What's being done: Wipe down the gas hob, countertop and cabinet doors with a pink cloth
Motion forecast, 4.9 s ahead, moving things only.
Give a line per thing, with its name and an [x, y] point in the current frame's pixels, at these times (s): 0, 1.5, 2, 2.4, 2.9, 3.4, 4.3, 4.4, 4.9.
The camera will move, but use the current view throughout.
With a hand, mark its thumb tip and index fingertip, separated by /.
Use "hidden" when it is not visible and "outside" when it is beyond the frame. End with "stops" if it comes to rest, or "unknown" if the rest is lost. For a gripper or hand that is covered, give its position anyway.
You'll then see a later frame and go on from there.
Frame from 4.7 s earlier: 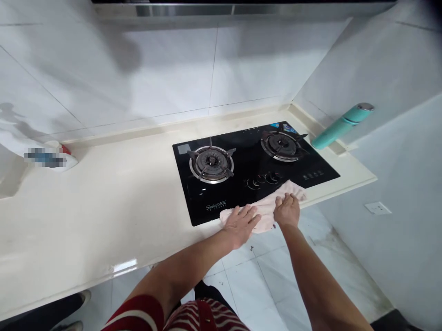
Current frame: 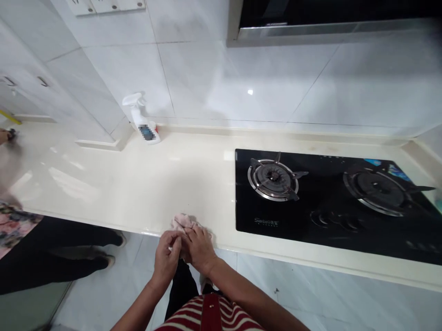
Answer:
pink cloth: [188, 230] [148, 235] [234, 240] [216, 207] [222, 152] [185, 191] [220, 166] [218, 175] [216, 188]
left hand: [180, 238]/[183, 236] [131, 223]/[135, 213] [151, 216]/[156, 210] [155, 211]/[157, 203] [155, 213]/[158, 201] [157, 214]/[158, 198] [158, 213]/[159, 201] stops
right hand: [181, 249]/[178, 234] [149, 240]/[147, 237] [226, 248]/[248, 240] [203, 210]/[220, 199] [213, 152]/[224, 145] [177, 199]/[179, 186] [212, 164]/[227, 161] [211, 174]/[226, 170] [207, 188]/[225, 182]

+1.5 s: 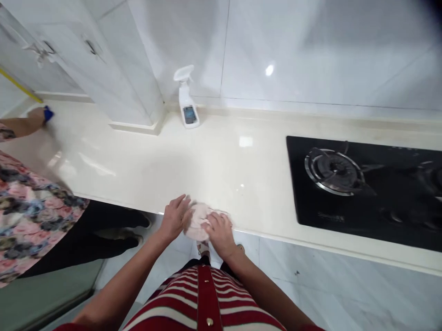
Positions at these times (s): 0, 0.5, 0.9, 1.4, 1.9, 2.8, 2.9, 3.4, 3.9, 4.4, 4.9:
pink cloth: [203, 222] [299, 231] [272, 196] [271, 137] [237, 178] [271, 152] [271, 162] [272, 176] [271, 132] [215, 136] [204, 186]
left hand: [189, 210]/[189, 200] [207, 203]/[209, 197] [208, 198]/[208, 190] [206, 200]/[209, 188] [210, 202]/[211, 185] [211, 201]/[211, 188] [211, 201]/[211, 189] [210, 200]/[211, 188] [211, 202]/[211, 188] [214, 203]/[209, 184] [215, 211]/[216, 195]
right hand: [205, 226]/[202, 224] [292, 239]/[315, 232] [257, 199]/[276, 188] [260, 136]/[273, 129] [229, 186]/[229, 173] [262, 150]/[278, 147] [264, 161]/[280, 156] [262, 176]/[279, 170] [262, 131]/[276, 125] [205, 137]/[209, 127] [196, 196]/[190, 186]

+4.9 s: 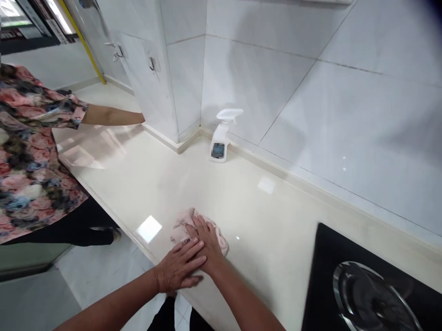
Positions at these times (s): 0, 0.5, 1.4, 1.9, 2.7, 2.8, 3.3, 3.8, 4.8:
pink cloth: [199, 234] [266, 195] [232, 302] [254, 287] [280, 192] [258, 182] [169, 218] [187, 280] [164, 258]
left hand: [197, 277]/[206, 260] [195, 264]/[200, 242] [191, 262]/[196, 244] [180, 252]/[185, 241] [182, 250]/[186, 234] [182, 251]/[185, 234] [175, 254]/[175, 235] [170, 291]/[176, 263] [153, 278]/[153, 256]
right hand: [185, 243]/[184, 226] [258, 192]/[271, 187] [242, 304]/[249, 283] [233, 295]/[244, 280] [268, 185]/[278, 185] [248, 179]/[255, 176] [165, 223]/[162, 212] [168, 290]/[164, 277] [156, 280]/[152, 266]

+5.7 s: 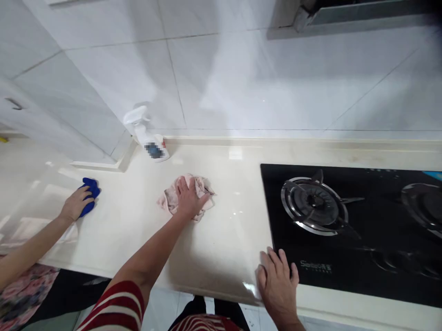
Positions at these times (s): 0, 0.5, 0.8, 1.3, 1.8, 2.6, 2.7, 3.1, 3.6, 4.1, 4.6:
pink cloth: [185, 197] [242, 229] [229, 195] [250, 179] [245, 278] [235, 242] [249, 270] [191, 281] [162, 277] [261, 300] [371, 326]
left hand: [207, 195]/[194, 179] [258, 243]/[261, 231] [237, 196]/[236, 187] [267, 181]/[259, 177] [265, 310]/[257, 288] [252, 252]/[247, 226] [267, 288]/[265, 256] [193, 304]/[199, 291] [170, 293]/[173, 273] [259, 310]/[270, 300] outside/[391, 323]
right hand: [262, 268]/[261, 255] [266, 273]/[261, 258] [264, 272]/[261, 256] [275, 272]/[274, 259] [294, 280]/[290, 265] [288, 275]/[280, 268] [288, 276]/[281, 269] [291, 278]/[283, 271] [294, 279]/[285, 270] outside/[350, 314] outside

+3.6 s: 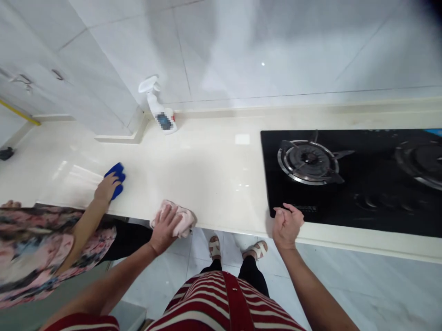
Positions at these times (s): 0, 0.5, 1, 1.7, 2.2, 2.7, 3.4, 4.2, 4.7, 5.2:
pink cloth: [174, 220] [254, 235] [340, 242] [327, 198] [271, 182] [269, 164] [263, 137] [317, 127] [370, 152] [380, 177]
left hand: [181, 231]/[182, 217] [251, 242]/[261, 235] [338, 249]/[356, 239] [283, 207]/[285, 196] [270, 205]/[269, 184] [264, 180]/[264, 165] [263, 135]/[261, 132] [323, 121]/[319, 117] [368, 153]/[370, 152] [382, 181]/[381, 175]
right hand: [280, 212]/[274, 210] [341, 239]/[323, 234] [375, 283]/[353, 275] [330, 199]/[337, 190] [258, 189]/[254, 178] [280, 184]/[274, 175] [339, 205]/[335, 199] [338, 205]/[334, 198] [344, 202]/[338, 195] [344, 201]/[339, 196]

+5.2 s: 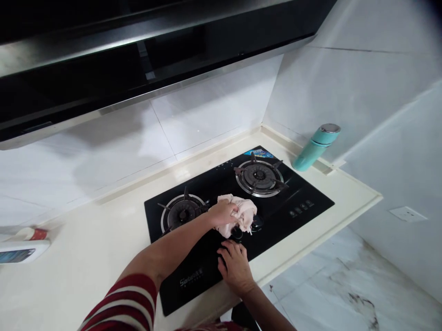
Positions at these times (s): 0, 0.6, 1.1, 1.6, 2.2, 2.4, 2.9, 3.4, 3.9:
pink cloth: [236, 214] [224, 223] [217, 235] [195, 268] [266, 253] [286, 231] [263, 217] [242, 210] [293, 220]
left hand: [237, 220]/[237, 211] [226, 234]/[223, 222] [216, 266]/[218, 249] [179, 301]/[187, 299] [203, 279]/[210, 278] [212, 265]/[219, 262] [214, 260]/[218, 253] stops
right hand: [221, 258]/[217, 253] [235, 262]/[231, 255] [214, 245]/[214, 232] [190, 282]/[192, 265] [273, 252]/[275, 251] [288, 227]/[287, 218] [252, 210]/[252, 212] [234, 214]/[234, 211] [287, 211]/[277, 205]

